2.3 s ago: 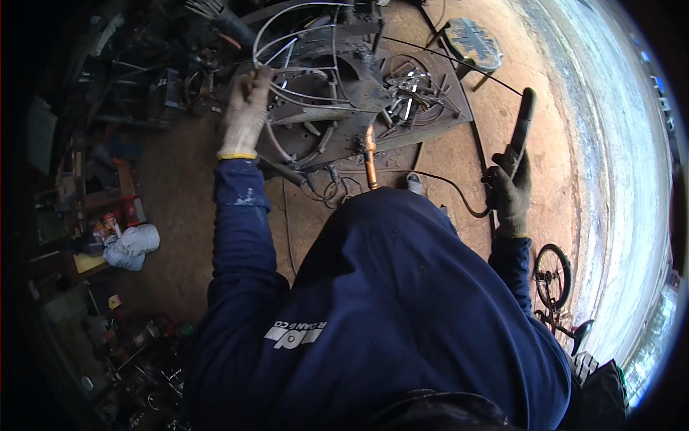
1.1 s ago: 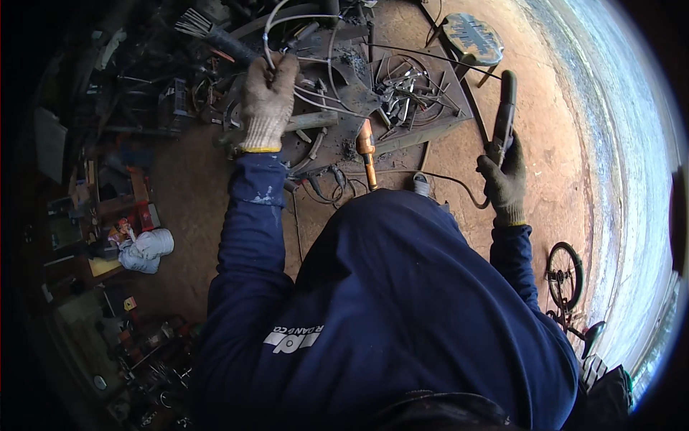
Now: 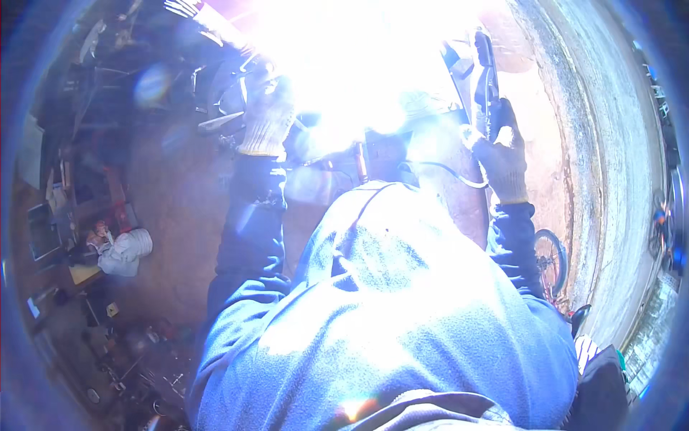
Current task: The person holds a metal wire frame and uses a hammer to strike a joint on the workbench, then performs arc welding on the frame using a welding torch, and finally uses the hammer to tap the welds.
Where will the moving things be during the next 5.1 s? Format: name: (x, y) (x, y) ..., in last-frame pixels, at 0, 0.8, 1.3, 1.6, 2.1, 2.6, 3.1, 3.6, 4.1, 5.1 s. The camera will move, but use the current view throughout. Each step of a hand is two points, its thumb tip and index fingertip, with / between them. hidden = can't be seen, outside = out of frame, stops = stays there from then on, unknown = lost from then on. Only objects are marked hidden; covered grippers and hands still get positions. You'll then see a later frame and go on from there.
curved metal wire frame: hidden (315, 68) (338, 64) (340, 61) (346, 66) stops
black welding electrode holder with rod: (486, 84) (520, 208) (522, 193) (521, 192) (515, 190) (512, 188) (511, 187) (512, 175) (511, 182) (515, 181)
left hand: (304, 72)/(286, 52) (300, 77)/(296, 61) (328, 65)/(310, 41) (329, 59)/(308, 36) (339, 62)/(315, 34) (346, 61)/(325, 31) (340, 60)/(319, 32) (346, 61)/(323, 31) (338, 63)/(315, 35) (340, 61)/(328, 48)
right hand: (466, 128)/(485, 100) (482, 243)/(504, 210) (496, 230)/(505, 201) (495, 232)/(506, 199) (485, 232)/(504, 193) (482, 229)/(504, 190) (480, 230)/(504, 188) (497, 218)/(496, 193) (483, 225)/(501, 190) (488, 222)/(502, 189)

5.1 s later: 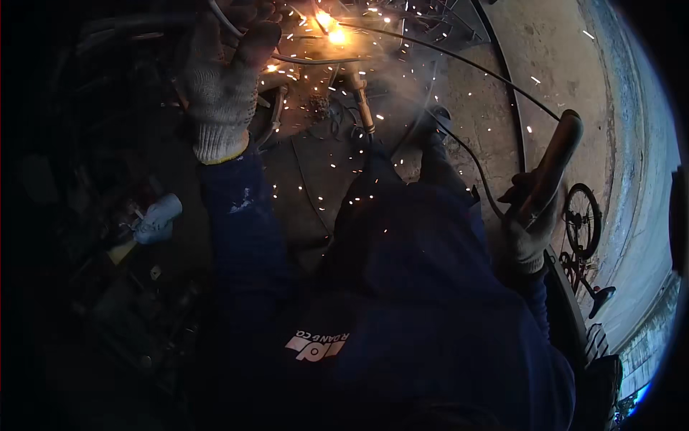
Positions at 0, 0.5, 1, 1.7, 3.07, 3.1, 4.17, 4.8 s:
curved metal wire frame: (284, 24) (286, 23) (282, 22) (287, 23) (275, 28) (274, 29) (275, 32) (311, 19)
left hand: (262, 26)/(248, 12) (269, 25)/outside (276, 31)/outside (271, 25)/outside (255, 43)/(227, 8) (253, 45)/(225, 9) (253, 46)/(225, 10) outside

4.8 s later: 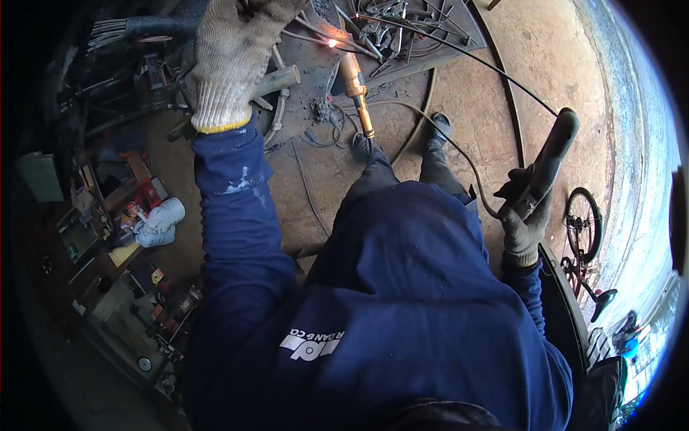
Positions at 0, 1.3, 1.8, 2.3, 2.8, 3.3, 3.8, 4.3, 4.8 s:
curved metal wire frame: (307, 24) outside (271, 5) (243, 34) (227, 51) (232, 31) (292, 49) (292, 50) (298, 60)
black welding electrode holder with rod: (549, 161) (562, 188) (564, 186) (561, 180) (558, 175) (556, 173) (551, 173) (533, 158) (528, 156)
left hand: outside outside (237, 30)/(229, 11) (198, 79)/(198, 32) (184, 103)/(176, 42) (192, 92)/(189, 34) (262, 86)/(250, 42) (265, 71)/(258, 37) (248, 69)/(249, 41)
right hand: (502, 211)/(530, 166) (520, 221)/(539, 188) (526, 219)/(539, 186) (522, 214)/(538, 181) (520, 209)/(538, 177) (516, 206)/(534, 177) (509, 208)/(533, 176) (489, 204)/(519, 158) (483, 200)/(519, 154)

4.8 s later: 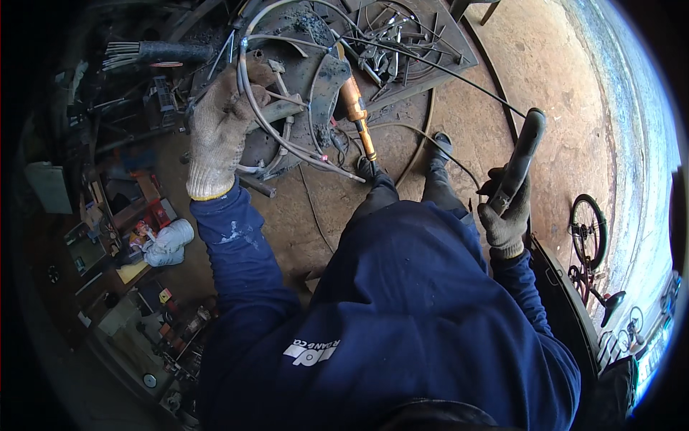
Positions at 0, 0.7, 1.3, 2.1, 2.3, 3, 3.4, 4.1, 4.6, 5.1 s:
black welding electrode holder with rod: (519, 161) (507, 155) (504, 152) (504, 152) (504, 153) (504, 155) stops
left hand: (252, 93)/(253, 67) (251, 95)/(255, 67) (256, 93)/(255, 70) (257, 93)/(258, 68) (255, 92)/(256, 68) (258, 86)/(258, 66) (265, 90)/(260, 65) (262, 90)/(262, 69) (267, 87)/(264, 66) (272, 88)/(268, 68)

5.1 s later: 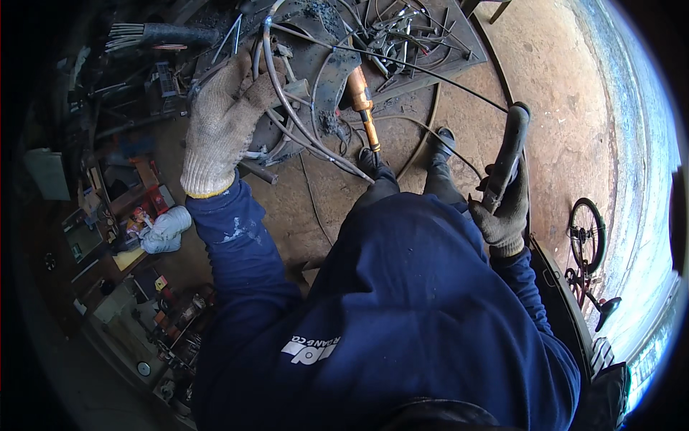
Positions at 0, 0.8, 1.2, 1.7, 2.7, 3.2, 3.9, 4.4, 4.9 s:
black welding electrode holder with rod: (508, 156) (468, 92) (463, 102) (459, 93) (435, 108) (449, 90) (449, 82) (495, 163) (494, 156)
left hand: (278, 72)/(274, 53) (284, 69)/(278, 51) (278, 67)/(273, 55) (284, 65)/(280, 50) (272, 72)/(269, 61) (276, 59)/(278, 50) (275, 70)/(270, 57) (263, 61)/(267, 46) (264, 71)/(265, 52)
right hand: (471, 203)/(510, 152) (441, 153)/(494, 100) (437, 164)/(496, 105) (431, 161)/(490, 102) (437, 159)/(485, 102) (432, 159)/(488, 97) (434, 147)/(487, 84) (454, 205)/(508, 143) (458, 203)/(511, 147)

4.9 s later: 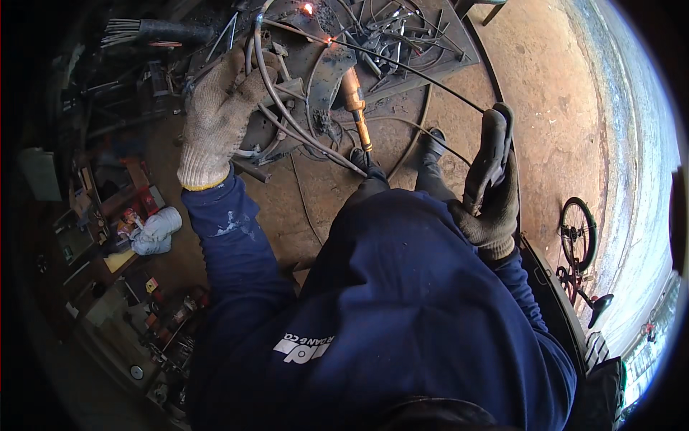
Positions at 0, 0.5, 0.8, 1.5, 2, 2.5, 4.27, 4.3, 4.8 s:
curved metal wire frame: (300, 75) (300, 76) (299, 79) (304, 75) (304, 74) (305, 74) (332, 69) stops
left hand: (265, 69)/(265, 50) (269, 72)/(266, 50) (265, 72)/(258, 60) (265, 58)/(265, 39) (264, 56)/(263, 38) (263, 59)/(257, 46) (296, 21)/(296, 23) (297, 23)/(295, 21) (303, 29)/(295, 19)

